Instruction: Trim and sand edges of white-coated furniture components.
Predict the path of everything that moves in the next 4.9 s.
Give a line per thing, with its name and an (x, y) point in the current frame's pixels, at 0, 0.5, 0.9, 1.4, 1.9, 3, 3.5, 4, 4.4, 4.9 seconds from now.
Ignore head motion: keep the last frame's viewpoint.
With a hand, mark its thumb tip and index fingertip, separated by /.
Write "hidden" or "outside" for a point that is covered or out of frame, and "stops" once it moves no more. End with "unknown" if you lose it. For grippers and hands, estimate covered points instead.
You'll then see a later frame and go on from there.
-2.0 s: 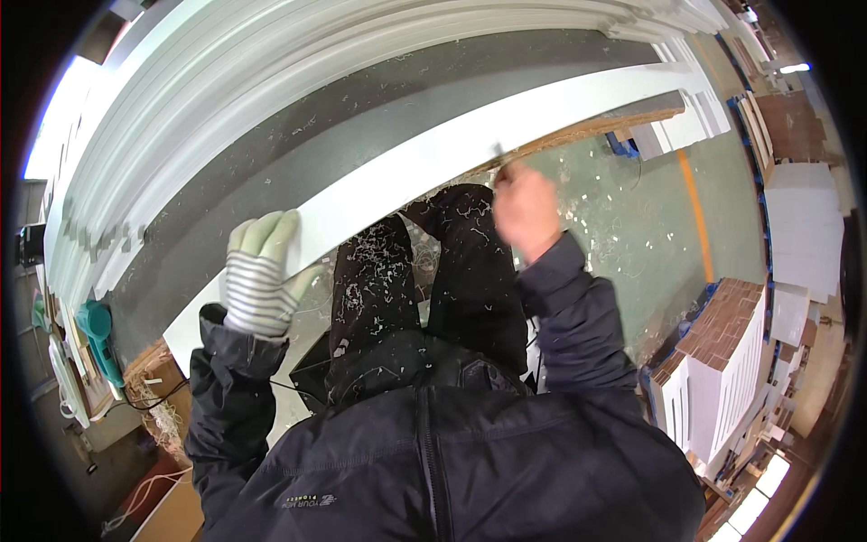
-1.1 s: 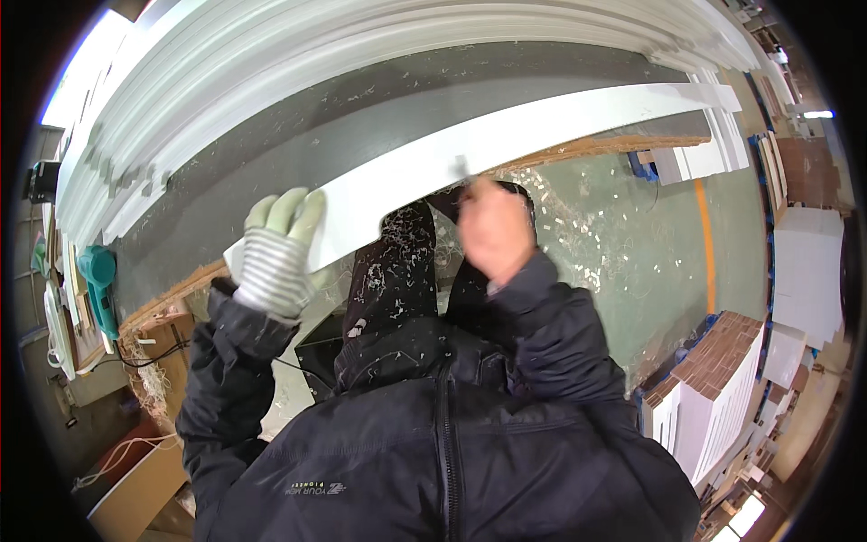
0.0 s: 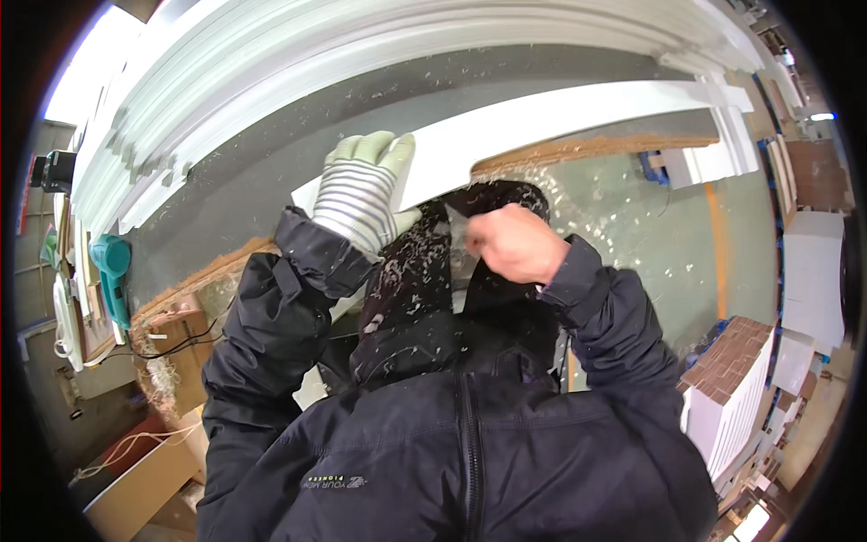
long white notched board: (535, 119) (560, 114) (529, 118) (514, 129) (473, 125) (397, 129) (399, 124) (472, 135) (418, 133) (420, 114)
wooden-handled trimming knife: (467, 228) (435, 221) (380, 251) (415, 230) (465, 206) (412, 182) (422, 143) (439, 117) (367, 125) (359, 91)
teal heat gun: (111, 267) (111, 267) (111, 267) (111, 267) (111, 267) (111, 267) (111, 267) (111, 267) (112, 271) (171, 407)
left hand: (402, 214)/(401, 139) (376, 229)/(389, 166) (348, 195)/(385, 159) (354, 217)/(389, 152) (366, 232)/(350, 158) (380, 220)/(347, 155) (377, 215)/(337, 154) (131, 287)/(113, 282) (131, 290)/(118, 287) (221, 475)/(232, 437)
right hand: (488, 236)/(478, 236) (454, 226)/(450, 225) (404, 253)/(402, 248) (405, 256)/(402, 253) (434, 194)/(432, 204) (382, 210)/(385, 198) (399, 162)/(408, 157) (415, 122)/(416, 127) (337, 143)/(342, 147) (325, 105)/(335, 113)

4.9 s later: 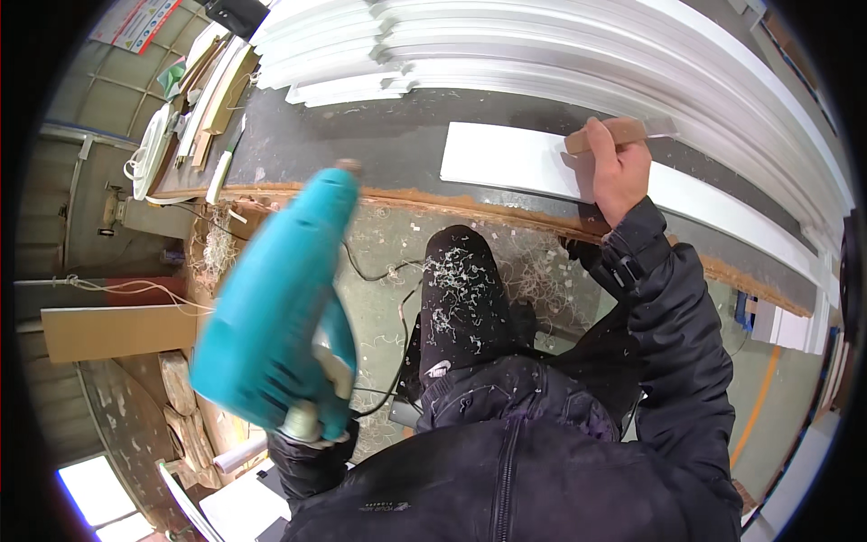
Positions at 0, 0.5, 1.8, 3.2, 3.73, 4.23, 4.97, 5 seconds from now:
long white notched board: (657, 184) (663, 185) (655, 183) (660, 182) (663, 185) (652, 181) (560, 148) (556, 147)
wooden-handled trimming knife: (619, 133) (621, 138) (609, 136) (611, 135) (715, 159) (715, 161) (513, 178) (512, 178)
teal heat gun: (278, 305) (436, 309) (377, 295) (410, 308) (412, 305) (365, 305) (290, 138) (290, 138)
left hand: (294, 405)/(321, 367) (380, 386)/(400, 346) (381, 397)/(412, 356) (395, 404)/(421, 365) (399, 403)/(419, 364) (389, 403)/(398, 358) (366, 182)/(343, 142) (405, 197)/(385, 152)
right hand: (589, 124)/(585, 135) (591, 130)/(591, 140) (578, 131)/(578, 143) (578, 130)/(582, 141) (709, 142)/(695, 138) (708, 147)/(699, 145) (472, 192)/(484, 181) (475, 191)/(487, 181)

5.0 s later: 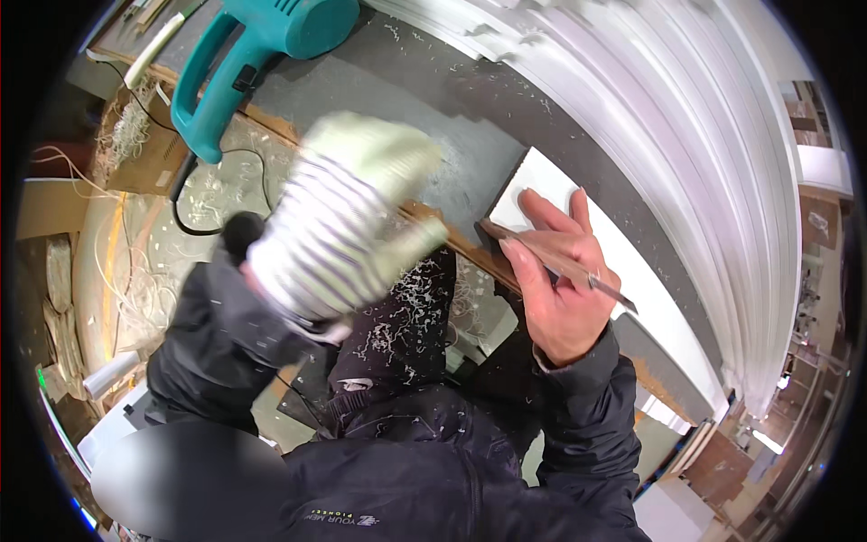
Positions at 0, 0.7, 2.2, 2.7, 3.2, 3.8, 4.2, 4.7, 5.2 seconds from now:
long white notched board: (630, 268) (624, 254) (628, 338) (631, 331) (654, 361) (667, 364) stops
wooden-handled trimming knife: (558, 262) (578, 275) (623, 372) (629, 371) (677, 399) (543, 378) (508, 390) (597, 383) (551, 376)
left hand: (405, 204)/(413, 129) (477, 254)/(486, 201) (483, 336)/(528, 290) (470, 327)/(527, 293) (546, 355)/(591, 324) (557, 313)/(599, 308) (552, 328)/(601, 318) (556, 330)/(595, 325) (548, 310)/(599, 319)
right hand: (503, 246)/(526, 244) (518, 250)/(540, 259) (602, 356)/(609, 353) (613, 354)/(616, 354) (660, 383)/(667, 356) (545, 404)/(543, 375) (507, 412)/(504, 385) (593, 395)/(593, 371) (546, 397)/(559, 375)

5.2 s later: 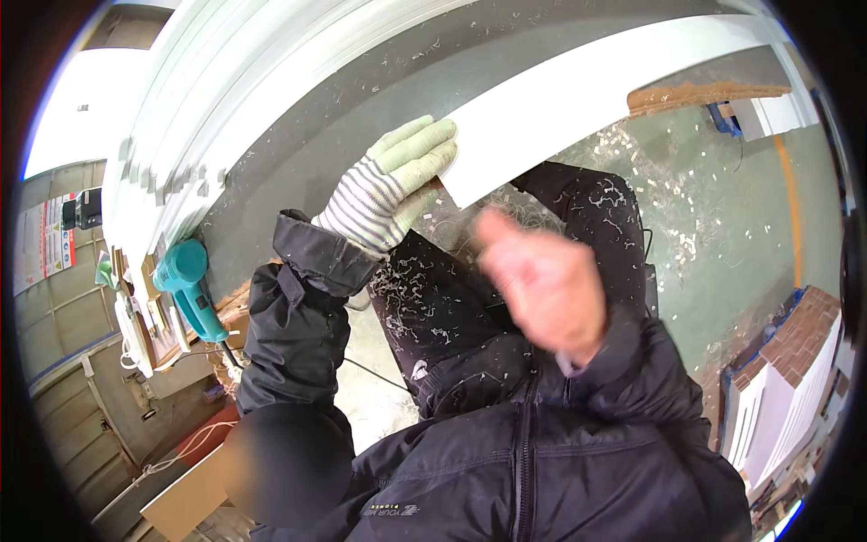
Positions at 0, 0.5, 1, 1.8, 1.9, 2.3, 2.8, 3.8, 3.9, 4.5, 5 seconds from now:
long white notched board: (616, 65) (622, 84) (606, 112) (627, 120) (618, 131) (639, 161) (642, 172) (610, 214) (618, 212) (695, 166) (649, 175)
wooden-handled trimming knife: (485, 237) (628, 165) (550, 108) (628, 127) (643, 133) (648, 156) (626, 180) (479, 310) (506, 275) (673, 211) (644, 226)
left hand: (430, 194)/(457, 147) (472, 202)/(459, 166) (480, 215)/(438, 165) (417, 251)/(395, 217) (414, 261)/(391, 218) (440, 304)/(436, 266) (461, 315)/(456, 281) (507, 345)/(521, 299) (508, 334)/(521, 290) (521, 329)/(521, 275) (453, 332)/(461, 285)
right hand: (504, 259)/(501, 226) (606, 202)/(612, 150) (545, 130)/(550, 89) (626, 156)/(626, 107) (647, 155)/(642, 110) (656, 171)/(651, 137) (637, 207)/(631, 176) (503, 333)/(463, 310) (516, 314)/(483, 290) (672, 248)/(673, 210) (645, 239)/(651, 207)

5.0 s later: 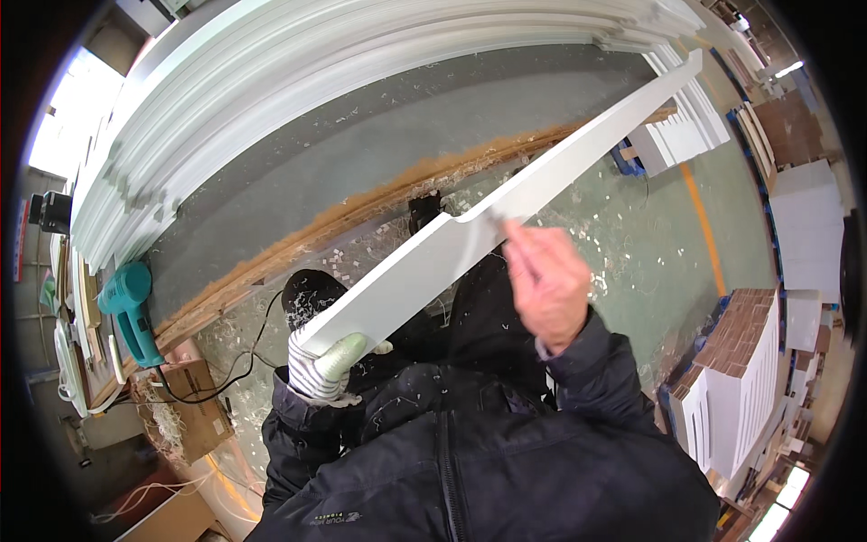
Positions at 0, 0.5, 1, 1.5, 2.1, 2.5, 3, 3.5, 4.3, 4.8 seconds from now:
long white notched board: (515, 199) (519, 206) (519, 213) (515, 219) (507, 199) (429, 199) (388, 210) (401, 206) (414, 206) (415, 209)
wooden-handled trimming knife: (512, 237) (498, 246) (488, 257) (366, 361) (496, 220) (624, 117) (420, 196) (533, 129) (642, 80) (640, 94)
left hand: (360, 339)/(367, 305) (373, 341)/(379, 309) (385, 342)/(394, 316) (393, 341)/(399, 307) (351, 359)/(359, 321) (199, 419)/(184, 384) (195, 363)/(180, 332) (174, 388)/(167, 367) (153, 391)/(148, 381) (138, 397)/(130, 375)
right hand: (515, 248)/(514, 220) (487, 273)/(495, 248) (475, 280)/(474, 251) (395, 361)/(377, 344) (504, 236)/(507, 211) (613, 132)/(616, 124) (430, 207)/(427, 180) (544, 130)/(546, 111) (641, 81)/(645, 80) (629, 117)/(614, 112)

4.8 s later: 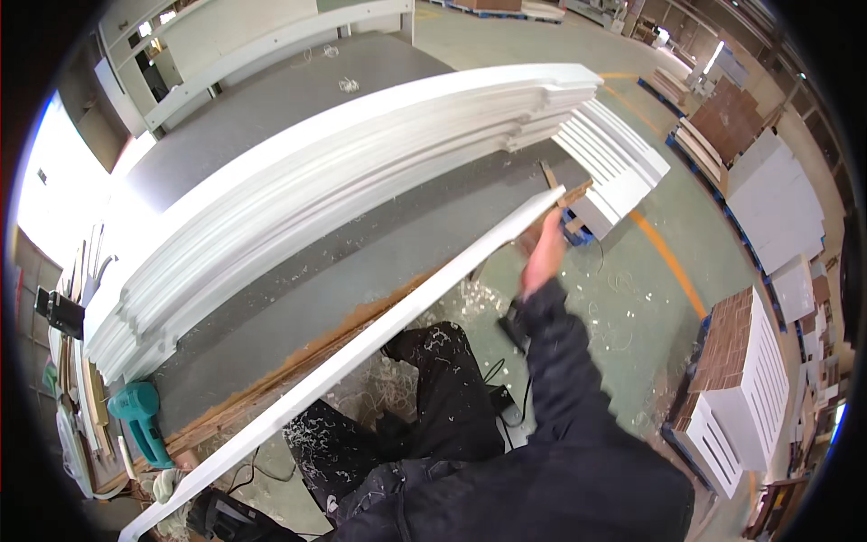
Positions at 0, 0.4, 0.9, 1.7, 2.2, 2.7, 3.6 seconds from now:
long white notched board: (368, 341) (302, 308) (317, 133) (306, 155) stops
long white notched board: hidden hidden hidden (292, 123) (343, 111) (387, 73) (407, 255)
left hand: (151, 482)/(144, 463) (125, 469)/(120, 439) (145, 250)/(174, 266) (215, 255)/(194, 203) (275, 172)/(277, 156) (270, 127)/(267, 102) (308, 348)/(295, 305)
right hand: (547, 213)/(537, 211) (555, 134)/(533, 126) (494, 75)/(491, 100) (405, 257)/(411, 242) (404, 263)/(410, 245) (399, 263)/(407, 247) (511, 243)/(517, 237)

